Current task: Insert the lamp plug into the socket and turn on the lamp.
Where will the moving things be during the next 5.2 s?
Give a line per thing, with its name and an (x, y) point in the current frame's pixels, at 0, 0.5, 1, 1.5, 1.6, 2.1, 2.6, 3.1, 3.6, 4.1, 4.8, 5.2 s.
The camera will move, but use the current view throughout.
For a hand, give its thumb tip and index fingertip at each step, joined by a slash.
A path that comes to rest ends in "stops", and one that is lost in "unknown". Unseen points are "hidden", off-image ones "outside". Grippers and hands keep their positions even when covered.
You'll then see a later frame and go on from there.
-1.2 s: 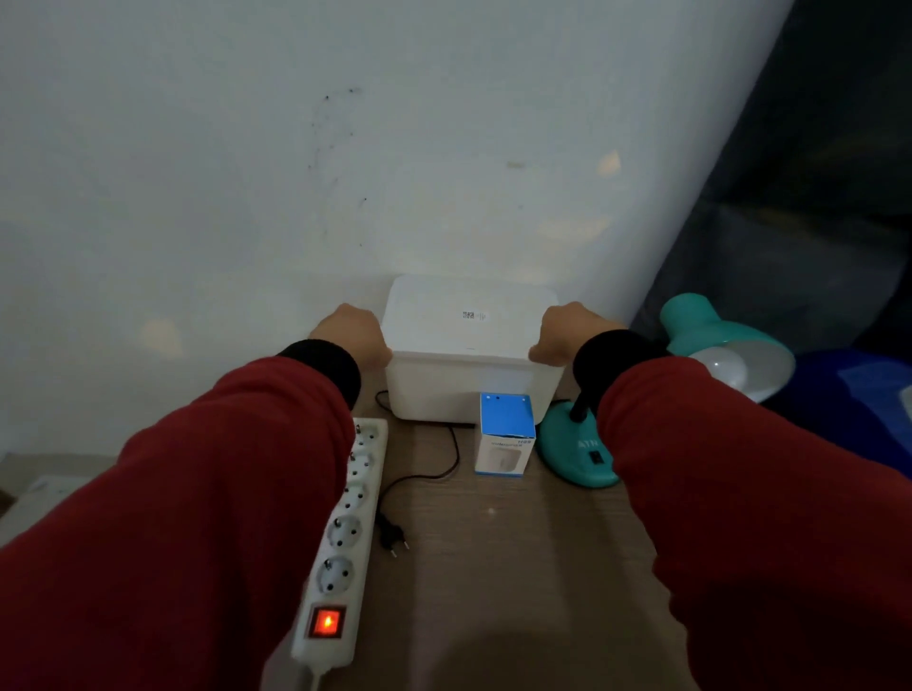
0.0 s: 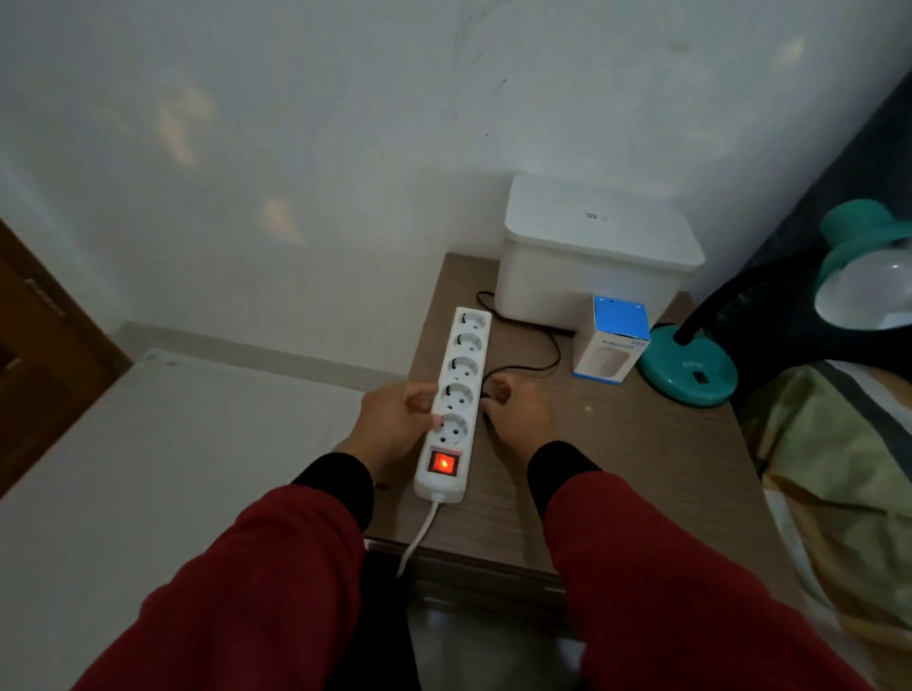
black lamp plug: (486, 403) (496, 410) (479, 381) (453, 388) (453, 389) (457, 391) stops
left hand: (444, 419)/(441, 388) (441, 419)/(439, 384) (441, 419)/(438, 385) (440, 420)/(436, 386) (440, 419)/(436, 385) (439, 417)/(435, 386) (439, 418)/(437, 385) (439, 418)/(437, 386) (439, 418)/(435, 386) (440, 410)/(418, 407) (576, 336)/(557, 327) (702, 367)/(681, 348)
right hand: (481, 399)/(492, 378) (497, 408)/(508, 366) (479, 369)/(477, 333) (463, 378)/(465, 360) (462, 378)/(462, 360) (464, 383)/(465, 365) (463, 381)/(462, 364) (461, 384)/(462, 367) (457, 394)/(458, 379) (499, 402)/(506, 381) (677, 375)/(688, 352) (731, 396)/(731, 378)

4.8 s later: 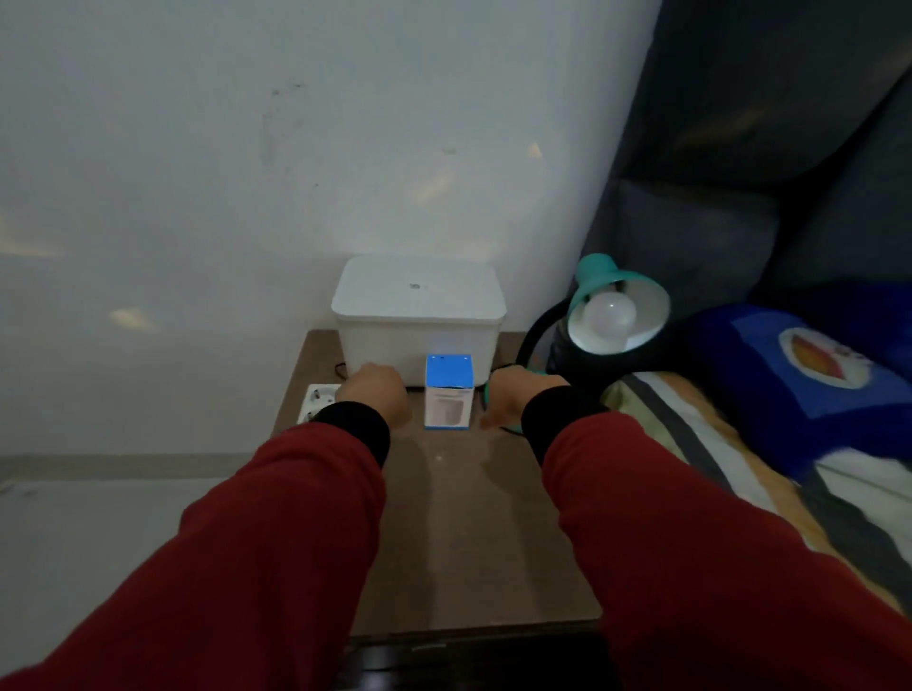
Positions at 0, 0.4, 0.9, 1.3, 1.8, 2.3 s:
left hand: (395, 398)/(383, 392) (518, 402)/(505, 387) (514, 425)/(507, 406) (514, 428)/(508, 412) stops
right hand: (480, 418)/(494, 394) (546, 422)/(550, 405) (533, 435)/(539, 409) (530, 438)/(534, 412) (529, 434)/(545, 412) (529, 435)/(545, 414)

